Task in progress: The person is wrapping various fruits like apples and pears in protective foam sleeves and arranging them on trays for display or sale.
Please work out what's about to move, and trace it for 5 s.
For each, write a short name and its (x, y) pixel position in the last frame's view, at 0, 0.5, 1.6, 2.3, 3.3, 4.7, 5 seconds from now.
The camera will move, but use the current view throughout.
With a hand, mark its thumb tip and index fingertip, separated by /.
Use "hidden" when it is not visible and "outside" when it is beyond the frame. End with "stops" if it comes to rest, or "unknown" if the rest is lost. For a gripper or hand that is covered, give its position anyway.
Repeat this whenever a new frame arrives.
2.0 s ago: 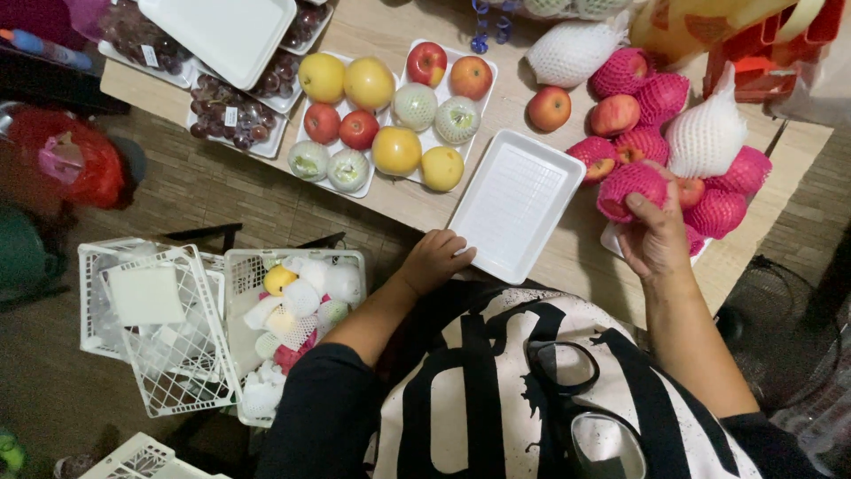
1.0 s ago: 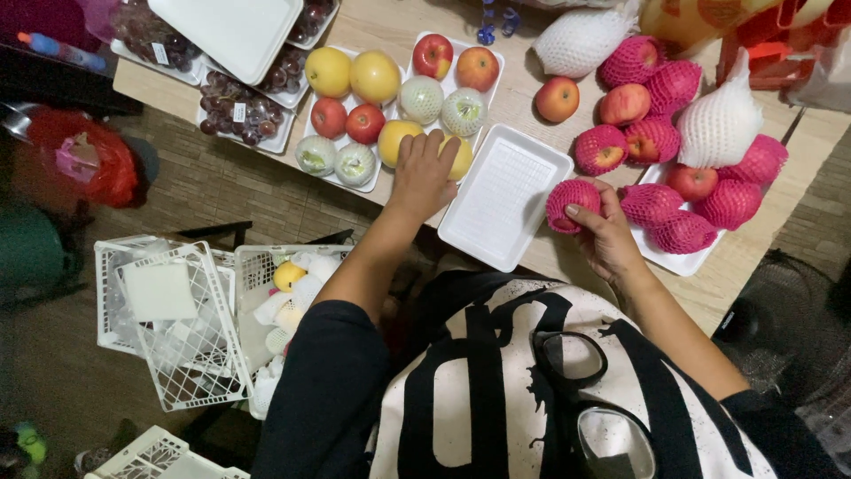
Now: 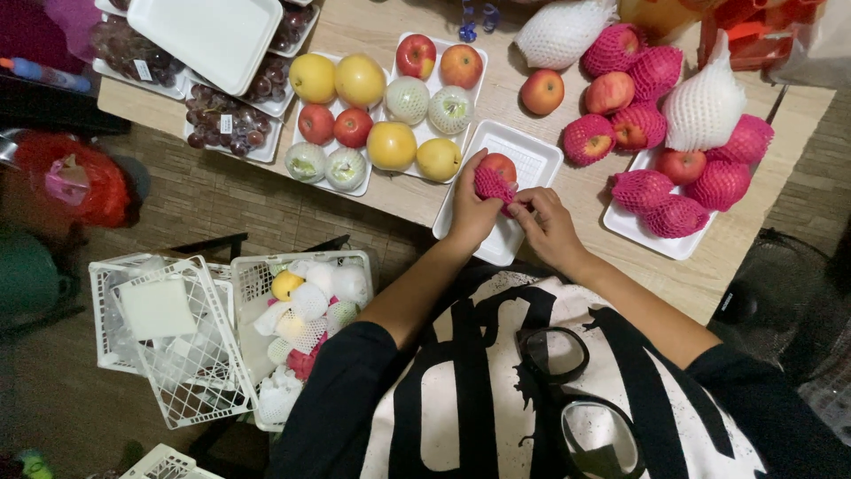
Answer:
red apple: (496, 173) (501, 158) stops
pink foam sleeve: (495, 186) (498, 186) (500, 187) (533, 171) (543, 105) stops
red-orange apple: (541, 92) (541, 92) (530, 171) hidden (538, 167) stops
yellow pear: (557, 36) (557, 36) (557, 36) (557, 36) (573, 65) (481, 218) (467, 198)
white foam sleeve: (561, 35) (561, 35) (561, 35) (561, 35) (574, 68) (291, 362) (280, 399)
left hand: (506, 196)/(483, 150) (485, 194)/(507, 151) (498, 186)/(490, 135) (520, 216)/(495, 171) (565, 107)/(552, 27) (298, 367)/(240, 405) (309, 345)/(270, 349)
right hand: (510, 205)/(511, 203) (524, 130)/(539, 114) (534, 199)/(523, 152) (546, 177)/(540, 156) (621, 105)/(652, 65) (467, 247)/(485, 195) (457, 221)/(465, 183)

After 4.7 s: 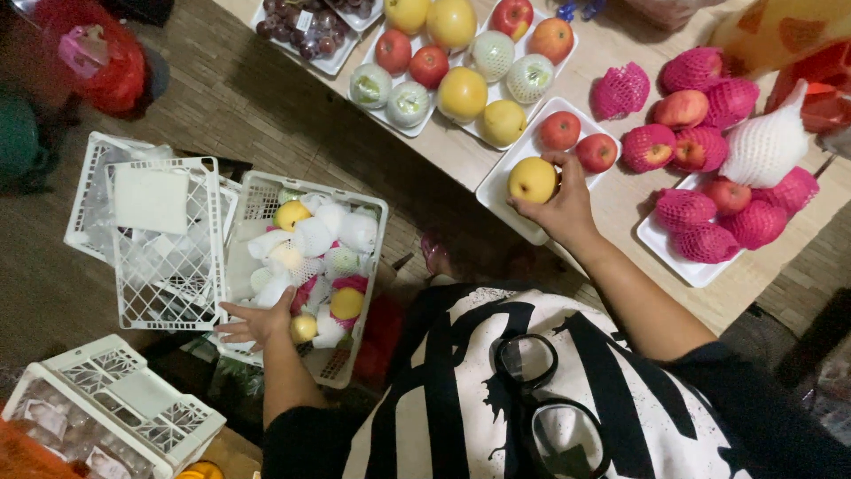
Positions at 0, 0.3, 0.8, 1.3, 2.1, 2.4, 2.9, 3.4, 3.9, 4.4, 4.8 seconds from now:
yellow pear: (532, 180) (520, 160) (530, 160) stops
white foam sleeve: (273, 290) (249, 326) stops
large yellow pear: (763, 149) (763, 149) (767, 137) (770, 152) (554, 225) (511, 219) (475, 213) (421, 233) (362, 242) (331, 238) (353, 222)
white foam sleeve: (765, 146) (765, 146) (768, 132) (774, 148) (553, 220) (508, 228) (424, 222) (286, 261) (302, 314) stops
white tissue wrapper: hidden hidden hidden hidden (560, 240) (514, 212) (456, 217) (377, 244) (323, 219) (272, 223) (311, 243)
left hand: (292, 286)/(220, 305) (309, 268)/(267, 260) (421, 223)/(401, 188) (652, 236)/(649, 168) (555, 228)/(569, 182) (487, 198)/(514, 188) (420, 197)/(423, 205) (280, 252)/(270, 258) (314, 230)/(330, 217) (278, 226)/(311, 217) (292, 248)/(304, 251)
right hand: (513, 201)/(547, 155) (504, 180)/(529, 139) (741, 124)/(817, 121) (791, 137)/(850, 123) (580, 146)/(585, 175) (545, 167)/(554, 158) (471, 206)/(463, 170) (409, 204)/(392, 221) (344, 199)/(350, 208) (311, 276)/(312, 212) (351, 222)/(349, 197)

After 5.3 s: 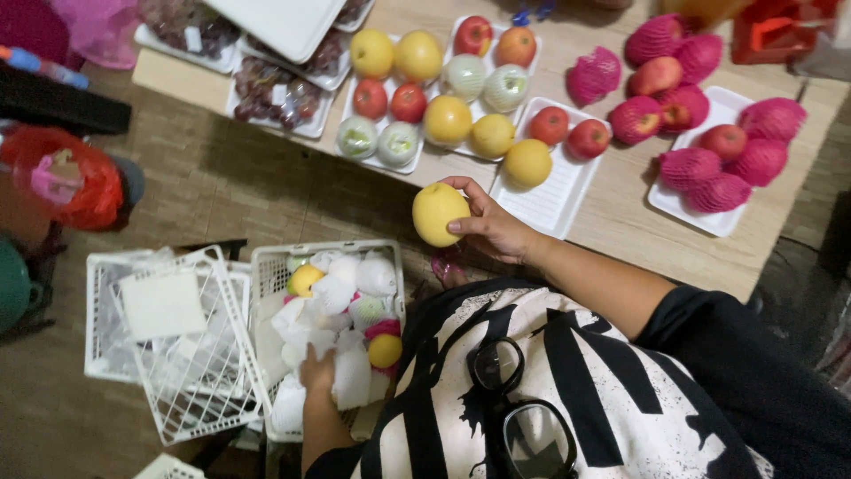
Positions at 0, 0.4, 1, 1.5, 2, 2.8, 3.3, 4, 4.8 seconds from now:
large yellow pear: (440, 214) (539, 223) (684, 225) (741, 215) (741, 224) (735, 233) (701, 201) (560, 180) (563, 177)
small knife: (802, 90) (802, 90) (774, 131) outside (805, 227) (792, 230) (846, 181) (772, 94) (760, 98)
left hand: (339, 343)/(307, 337) (466, 255)/(432, 196) (718, 267)/(704, 187) (797, 250)/(767, 181) (790, 257)/(773, 192) (786, 270)/(763, 202) (751, 225)/(719, 174) (589, 190)/(561, 155) (587, 199)/(580, 162)
right hand: (449, 227)/(442, 183) (551, 250)/(554, 169) (779, 131)/(788, 130) (843, 157)/outside (829, 237)/(789, 194) (784, 245)/(791, 223) outside (785, 113)/(792, 90) (642, 190)/(640, 170)

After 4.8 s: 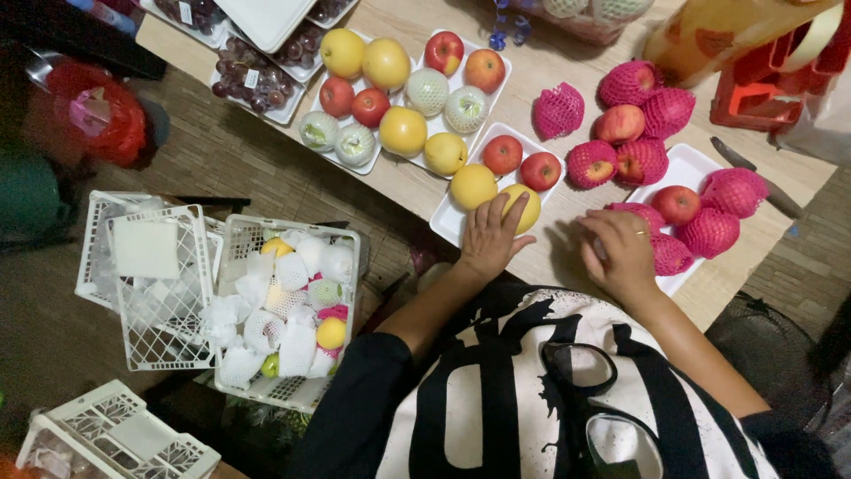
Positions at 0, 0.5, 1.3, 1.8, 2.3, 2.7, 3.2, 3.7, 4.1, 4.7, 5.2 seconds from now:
green guava in white net: outside outside (416, 43) (463, 218) stops
left hand: (535, 234)/(528, 197) (407, 97)/(395, 54) (424, 77)/(409, 20) (444, 233)/(474, 212) (372, 281)/(376, 269) (305, 331)/(307, 319) (269, 357)/(255, 335) (328, 346)/(330, 343) (245, 307)/(199, 304) (281, 299)/(267, 300) (282, 234)/(269, 246)
right hand: (584, 238)/(582, 218) (507, 214)/(512, 193) (504, 270)/(513, 254) (488, 248)/(488, 226) (474, 244)/(471, 222) (485, 236)/(490, 214) (493, 225)/(490, 206) (468, 223)/(467, 206) (471, 220)/(470, 204) (467, 227)/(460, 210) (501, 222)/(506, 205)

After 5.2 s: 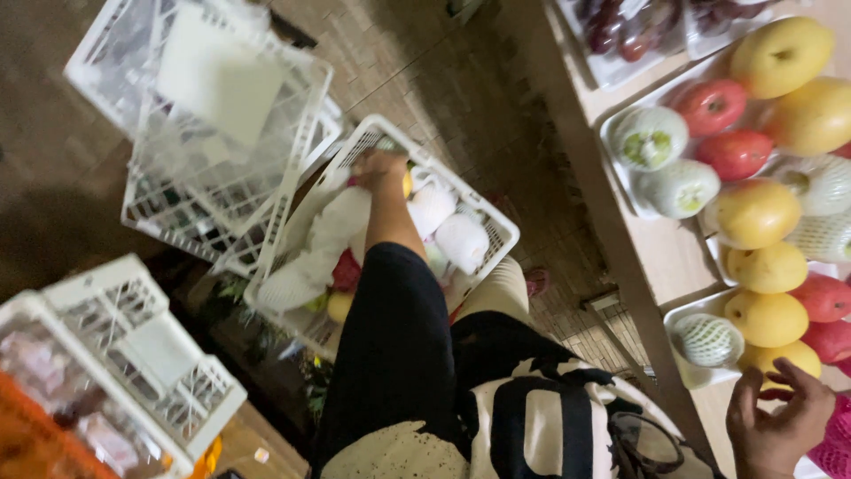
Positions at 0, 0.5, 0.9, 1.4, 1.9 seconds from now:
green guava in white net: (391, 148) (390, 151) (390, 150) (390, 149) (662, 361)
left hand: (400, 157)/(372, 160) (409, 160)/(373, 146) (410, 160)/(374, 140) (416, 156)/(378, 139) (646, 389)/(686, 344)
right hand: (759, 370)/(785, 362) (743, 365)/(758, 355) (740, 361)/(758, 349) (808, 382)/(840, 388) (691, 426)/(752, 388)

